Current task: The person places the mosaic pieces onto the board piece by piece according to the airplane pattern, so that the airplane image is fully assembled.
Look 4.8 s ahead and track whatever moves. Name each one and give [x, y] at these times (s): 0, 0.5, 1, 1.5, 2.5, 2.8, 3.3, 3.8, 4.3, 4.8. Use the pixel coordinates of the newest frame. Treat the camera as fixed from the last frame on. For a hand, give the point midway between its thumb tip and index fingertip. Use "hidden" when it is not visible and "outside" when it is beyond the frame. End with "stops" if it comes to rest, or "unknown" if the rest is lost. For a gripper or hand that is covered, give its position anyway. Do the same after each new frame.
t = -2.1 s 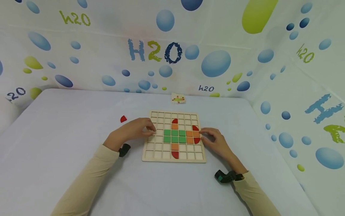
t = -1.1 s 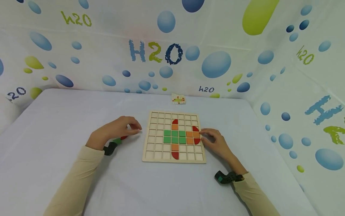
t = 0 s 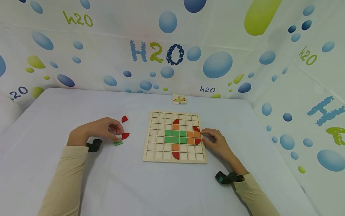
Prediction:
green square tile: [118, 142] [119, 141] [121, 140] [127, 138] [132, 137] [133, 138] [135, 138] [140, 138] [145, 135] [151, 137]
red quarter-circle tile: [126, 136] [126, 136] [127, 135] [130, 133] [137, 131] [137, 130] [139, 130] [142, 130] hidden hidden
left hand: [117, 138] [115, 142] [118, 140] [123, 138] [128, 138] [129, 139] [131, 140] [137, 139] [142, 137] [148, 140]

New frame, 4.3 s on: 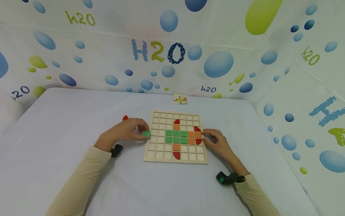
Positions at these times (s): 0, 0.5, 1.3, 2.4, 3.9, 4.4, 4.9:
green square tile: [146, 134] [152, 136] [156, 139] [161, 139] stops
left hand: [143, 136] [149, 139] [150, 141] [153, 140] [138, 131] stops

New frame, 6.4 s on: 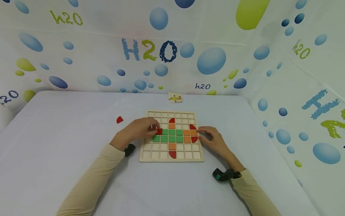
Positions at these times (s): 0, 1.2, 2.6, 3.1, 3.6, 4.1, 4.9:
red quarter-circle tile: [120, 119] [120, 119] [120, 120] [119, 119] [122, 120] [128, 122] [136, 126]
left hand: [154, 132] [147, 128] [122, 121] [119, 121] [120, 124] [126, 125] [135, 128]

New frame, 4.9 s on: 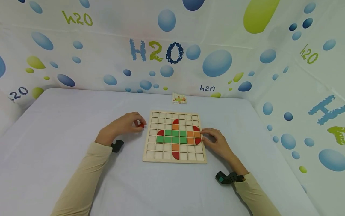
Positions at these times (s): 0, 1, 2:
red quarter-circle tile: [141, 125] [148, 132] hidden
left hand: [140, 127] [146, 134] unknown

